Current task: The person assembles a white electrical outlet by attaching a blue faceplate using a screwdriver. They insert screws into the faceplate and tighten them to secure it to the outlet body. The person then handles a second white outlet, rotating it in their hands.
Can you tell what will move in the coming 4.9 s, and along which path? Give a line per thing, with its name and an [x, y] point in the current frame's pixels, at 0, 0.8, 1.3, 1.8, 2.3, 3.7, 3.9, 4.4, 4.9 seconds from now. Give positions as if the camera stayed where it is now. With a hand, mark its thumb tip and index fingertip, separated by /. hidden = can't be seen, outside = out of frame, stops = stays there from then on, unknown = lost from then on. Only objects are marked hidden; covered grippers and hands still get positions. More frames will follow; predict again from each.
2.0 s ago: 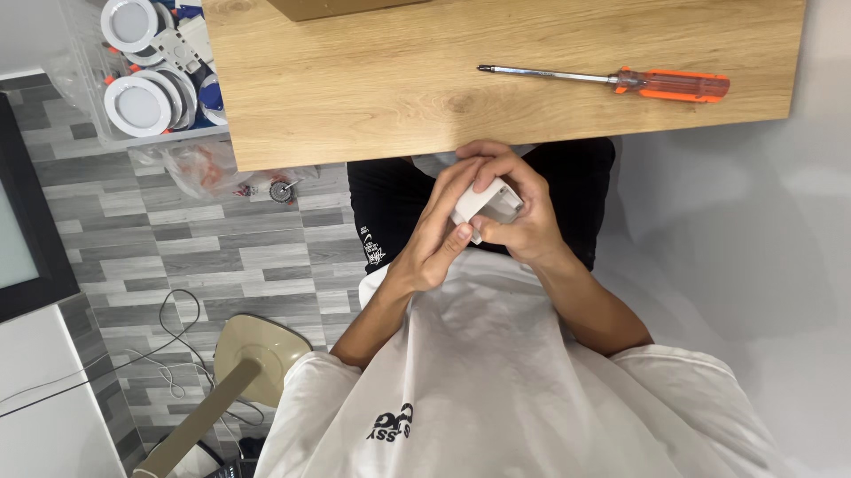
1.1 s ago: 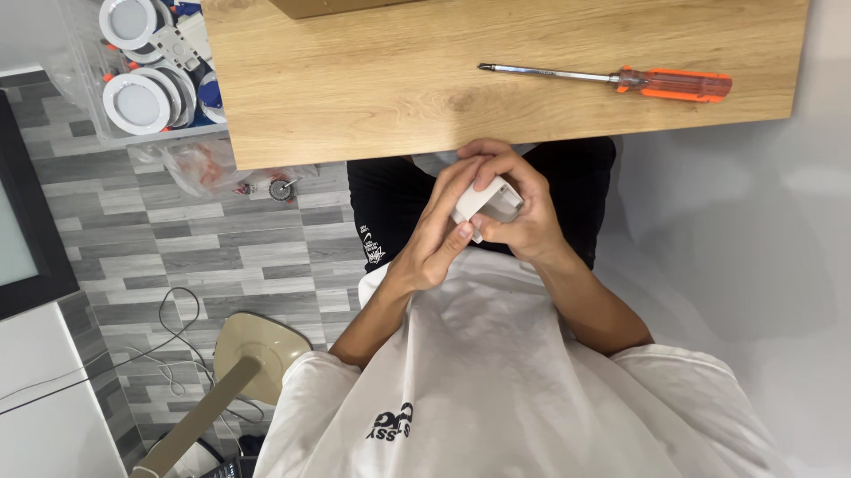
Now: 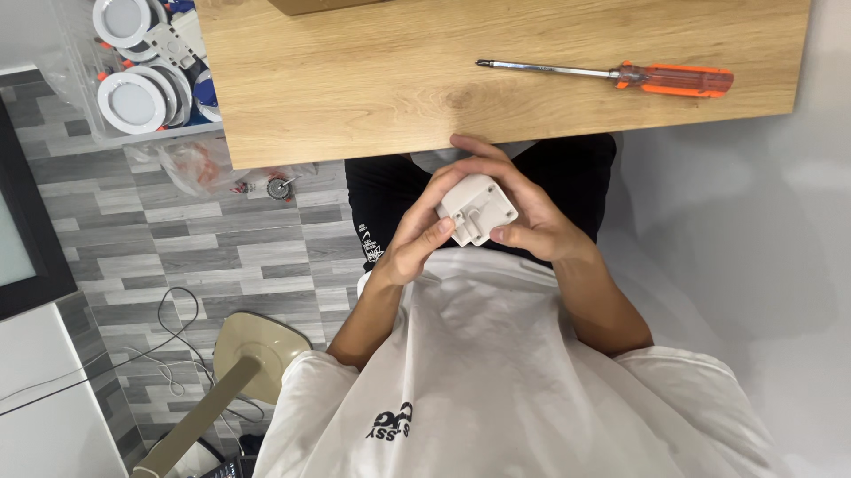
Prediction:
left hand: [449, 221]/[471, 168] [453, 218]/[476, 166] [461, 219]/[483, 173] [461, 213]/[483, 181] [440, 201]/[478, 182] [444, 204]/[464, 190] stops
right hand: [487, 236]/[458, 164] [478, 239]/[459, 175] [484, 245]/[462, 196] [484, 244]/[465, 195] [486, 239]/[465, 164] [471, 238]/[456, 183] stops

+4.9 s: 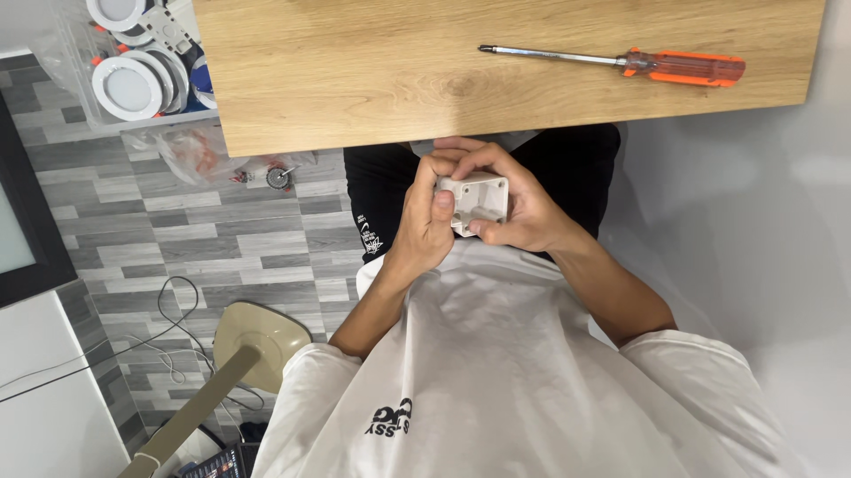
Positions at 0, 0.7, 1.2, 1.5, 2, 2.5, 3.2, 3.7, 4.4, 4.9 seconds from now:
white plastic outlet housing: [475, 203] [478, 205] [445, 207] [446, 205] [450, 201] [470, 201] [481, 208] stops
left hand: [442, 192]/[463, 179] [440, 192]/[467, 179] [378, 191]/[445, 173] [377, 192]/[444, 174] [384, 193]/[443, 169] [469, 250]/[445, 153] [511, 265]/[486, 190] [514, 255]/[489, 196] [512, 249]/[491, 193] [512, 247]/[489, 190]
right hand: [466, 228]/[455, 173] [487, 219]/[460, 180] [527, 187]/[515, 186] [514, 197]/[512, 189] [510, 193]/[512, 187] [531, 178]/[504, 148] [510, 192]/[503, 175] [504, 191]/[502, 179] stops

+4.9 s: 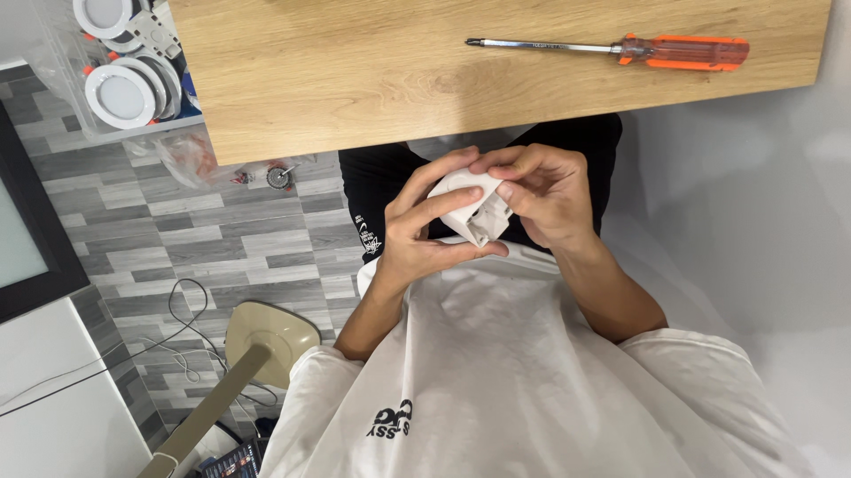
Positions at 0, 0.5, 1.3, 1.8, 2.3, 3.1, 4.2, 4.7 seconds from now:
white plastic outlet housing: [472, 207] [473, 207] [474, 205] [473, 205] [472, 210] [494, 217] stops
left hand: [507, 247]/[479, 191] [506, 247]/[482, 192] [508, 244]/[484, 189] [501, 252]/[473, 186] [494, 267]/[466, 189] [514, 256]/[475, 162] [521, 254]/[484, 169] [517, 253]/[482, 171]
right hand: [496, 187]/[493, 174] [494, 189]/[493, 177] [497, 185]/[494, 174] [509, 186]/[487, 168] [518, 197]/[492, 174] [489, 220]/[471, 188] [484, 217]/[473, 203] [483, 215]/[471, 203]

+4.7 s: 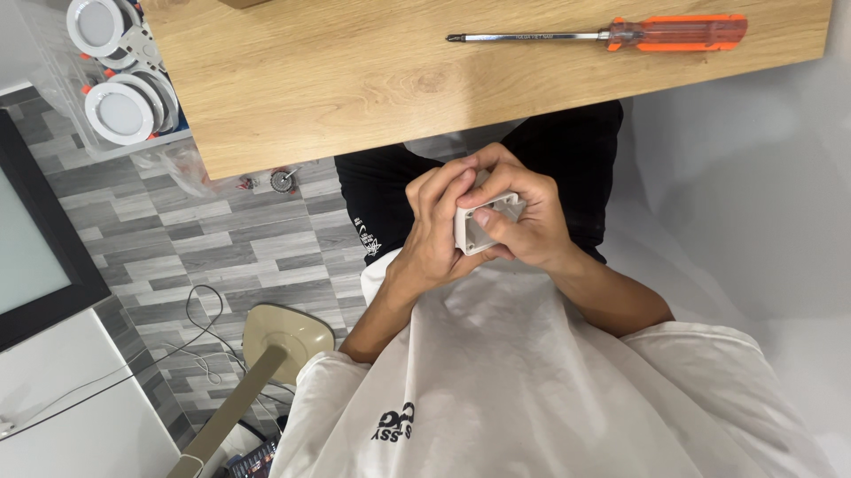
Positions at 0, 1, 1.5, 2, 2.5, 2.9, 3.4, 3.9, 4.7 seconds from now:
white plastic outlet housing: [485, 220] [488, 219] [477, 209] [472, 202] [472, 198] [472, 197] [469, 201] [473, 209] [476, 213]
left hand: [512, 251]/[471, 169] [513, 251]/[477, 170] [508, 240]/[462, 185] [496, 212]/[463, 198] [490, 210]/[465, 200] [488, 209]/[465, 200] [497, 215]/[458, 193] [500, 234]/[460, 184] [496, 243]/[478, 171]
right hand: [476, 213]/[463, 202] [477, 213]/[466, 205] [476, 204]/[483, 160] [461, 213]/[462, 165] [462, 214]/[468, 172] [462, 214]/[469, 175] [484, 198]/[461, 162] [475, 241]/[459, 173] [475, 239]/[481, 189]

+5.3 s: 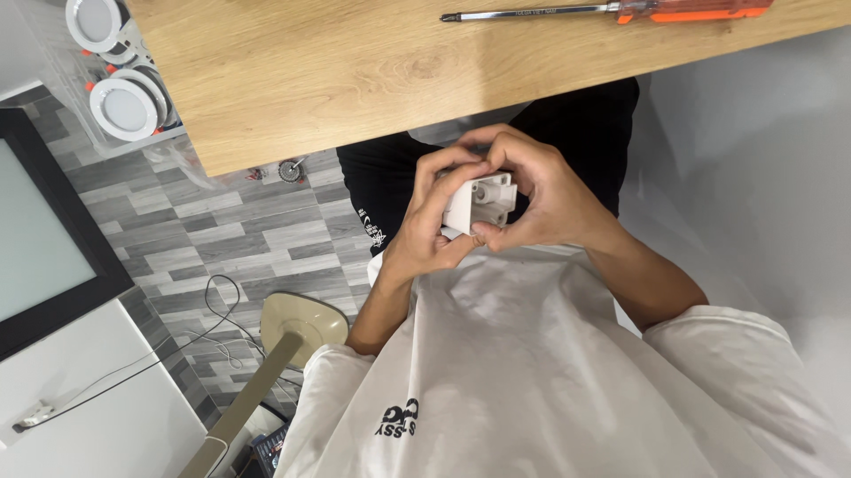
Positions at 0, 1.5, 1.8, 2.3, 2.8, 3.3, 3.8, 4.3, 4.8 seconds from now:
white plastic outlet housing: [479, 203] [478, 194] [476, 194] [474, 192] [475, 193] [474, 192] [475, 193] [473, 193] [461, 194]
left hand: [499, 229]/[484, 161] [497, 209]/[481, 164] [493, 208]/[479, 166] [492, 204]/[477, 165] [492, 206]/[476, 166] [487, 203]/[476, 165] [487, 205]/[475, 166] [483, 207]/[475, 166] [488, 236]/[448, 167]
right hand: [476, 230]/[496, 181] [469, 222]/[469, 165] [466, 221]/[467, 160] [466, 215]/[466, 161] [466, 220]/[467, 163] [467, 216]/[467, 164] [466, 217]/[466, 161] [463, 221]/[465, 161] [536, 182]/[504, 149]

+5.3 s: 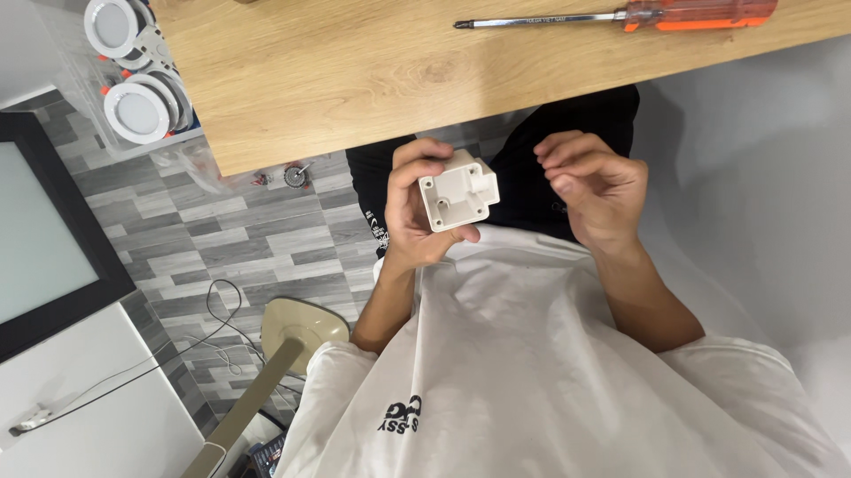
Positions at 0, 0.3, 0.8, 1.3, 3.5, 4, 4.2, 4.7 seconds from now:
white plastic outlet housing: [457, 193] [449, 194] [438, 203] [463, 192] hidden hidden hidden hidden
left hand: [481, 239]/[439, 169] [473, 239]/[428, 168] [460, 251]/[418, 177] [476, 258]/[437, 159] [429, 163]/[411, 140] [397, 156]/[385, 137] [345, 163]/[330, 146] [178, 87]/[151, 80]
right hand: [551, 182]/[556, 175] [532, 190]/[542, 184] [503, 207]/[509, 189] [498, 215]/[504, 156] unknown

